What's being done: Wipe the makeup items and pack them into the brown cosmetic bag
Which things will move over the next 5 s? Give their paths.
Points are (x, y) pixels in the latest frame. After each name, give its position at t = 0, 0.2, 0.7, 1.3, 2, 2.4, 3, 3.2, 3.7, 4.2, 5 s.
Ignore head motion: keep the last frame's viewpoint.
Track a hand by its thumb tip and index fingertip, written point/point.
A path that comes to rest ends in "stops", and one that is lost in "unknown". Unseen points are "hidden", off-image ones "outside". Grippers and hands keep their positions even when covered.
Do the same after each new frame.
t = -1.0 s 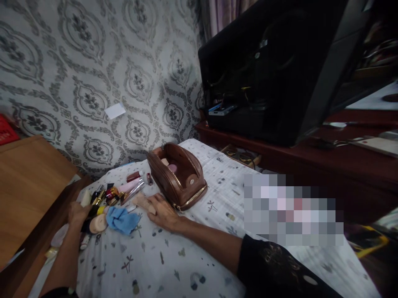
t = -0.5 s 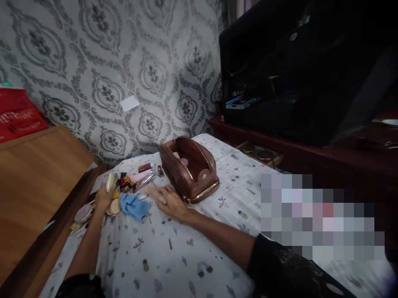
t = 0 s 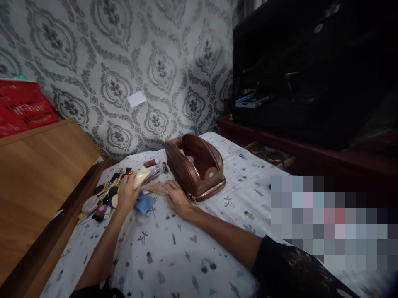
cream tube with white cap: (141, 177) (157, 183) (159, 193) (158, 194) (160, 193) (158, 188) (164, 186) (164, 188) (159, 204) (156, 220) (159, 203)
blue cloth: (146, 204) (146, 204) (146, 204) (141, 192) (154, 203) (154, 201) (162, 205) (157, 200) (155, 197) (144, 211) (150, 206)
left hand: (139, 184)/(138, 173) (152, 191)/(153, 178) (156, 205)/(153, 188) (143, 191)/(145, 186) (158, 206)/(153, 191) (156, 202)/(153, 195) (160, 198)/(159, 196) (151, 198)/(150, 186) (153, 198)/(151, 183) (148, 196)/(147, 205) (140, 194)/(148, 189)
right hand: (166, 195)/(160, 188) (158, 196)/(160, 187) (162, 195)/(162, 192) (162, 192)/(163, 195) (164, 191)/(163, 193) (163, 190)/(161, 185) (166, 192)/(165, 177) (166, 192)/(164, 181) (158, 205)/(153, 196) (152, 224)/(149, 215) (155, 209)/(158, 194)

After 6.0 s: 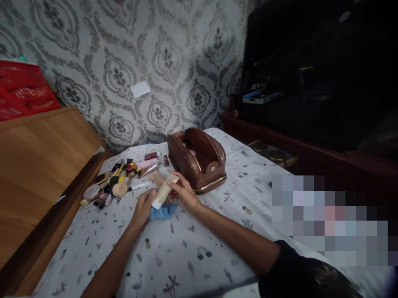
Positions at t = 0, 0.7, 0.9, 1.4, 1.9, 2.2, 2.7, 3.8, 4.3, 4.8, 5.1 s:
cream tube with white cap: (164, 191) (158, 186) (157, 185) (158, 188) (159, 190) (160, 190) (162, 190) (157, 187) (157, 187) (155, 197) (155, 195)
blue cloth: (162, 211) (158, 203) (157, 207) (156, 210) (157, 208) (157, 205) (160, 203) (158, 207) (155, 211) (150, 209) (145, 201)
left hand: (156, 190)/(162, 193) (150, 187)/(154, 185) (144, 185)/(154, 190) (144, 184)/(151, 196) (148, 186)/(151, 190) (149, 188)/(151, 188) (160, 195)/(158, 186) (157, 190)/(156, 188) (157, 189)/(158, 200) (137, 183)/(139, 181) (143, 186)/(148, 191)
right hand: (166, 182)/(169, 172) (163, 185)/(171, 174) (164, 184)/(171, 179) (161, 189)/(163, 186) (161, 187)/(165, 187) (162, 187)/(164, 187) (163, 189)/(163, 185) (157, 197)/(155, 183) (158, 206)/(159, 179) (159, 206)/(153, 192) (160, 202)/(151, 191)

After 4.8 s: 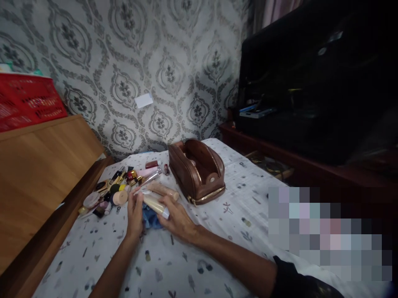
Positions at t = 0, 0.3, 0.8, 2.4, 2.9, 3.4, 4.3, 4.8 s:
cream tube with white cap: (155, 206) (156, 204) (166, 174) hidden hidden hidden (190, 151) (192, 150)
blue cloth: (150, 219) (146, 211) (143, 213) stops
left hand: (139, 192)/(140, 189) (145, 195)/(149, 200) (152, 185)/(150, 188) unknown
right hand: (159, 216)/(154, 202) (160, 212)/(153, 200) (169, 176)/(171, 167) unknown

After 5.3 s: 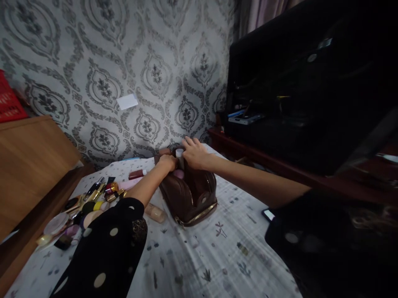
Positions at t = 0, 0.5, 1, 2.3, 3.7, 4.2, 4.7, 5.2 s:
dark red bottle with white cap: (137, 174) (137, 174) (137, 174) (138, 174) (137, 176) (140, 179) (137, 180) (138, 184)
right hand: (187, 159)/(184, 156) (184, 158)/(182, 155) (187, 156)/(186, 157) (154, 227)/(145, 213) (158, 227)/(145, 209) (159, 225)/(147, 207) stops

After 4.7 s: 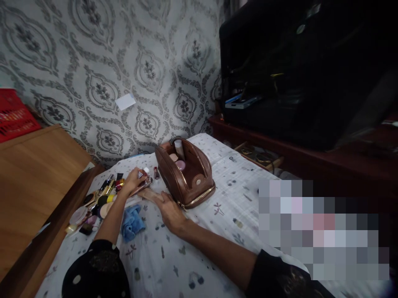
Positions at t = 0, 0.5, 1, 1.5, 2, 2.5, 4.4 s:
dark red bottle with white cap: (142, 174) (143, 177) (146, 177) (148, 184) stops
left hand: (145, 176)/(142, 173) (145, 181)/(139, 172) (146, 185)/(145, 173) (133, 179)/(135, 172) (116, 187)/(112, 185) (118, 187)/(114, 184) (114, 185)/(108, 185)

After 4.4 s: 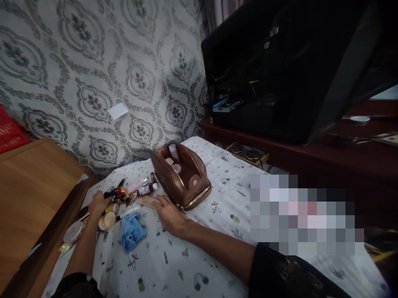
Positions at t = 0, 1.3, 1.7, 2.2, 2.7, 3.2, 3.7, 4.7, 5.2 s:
blue cloth: (132, 232) (137, 230) (130, 234) (143, 228) (141, 231) (130, 235) (128, 247) (138, 242) (133, 243)
black bottle with silver cap: hidden (145, 213) (144, 214) (148, 225) (150, 223) (136, 235) (133, 238) (141, 237) (136, 237)
left hand: (110, 195)/(104, 196) (138, 223)/(134, 207) (131, 227)/(133, 217) (140, 222)/(142, 216) (149, 233)/(144, 215) (136, 226)/(134, 221) (129, 223)/(132, 224) (143, 214)/(135, 214) (133, 217)/(125, 219)
right hand: (158, 213)/(149, 204) (155, 215)/(150, 209) (155, 215)/(151, 212) (146, 230)/(143, 222) (140, 230)/(139, 217) (132, 273)/(131, 230) (132, 277)/(142, 258) (141, 264)/(143, 243) (136, 259)/(144, 234)

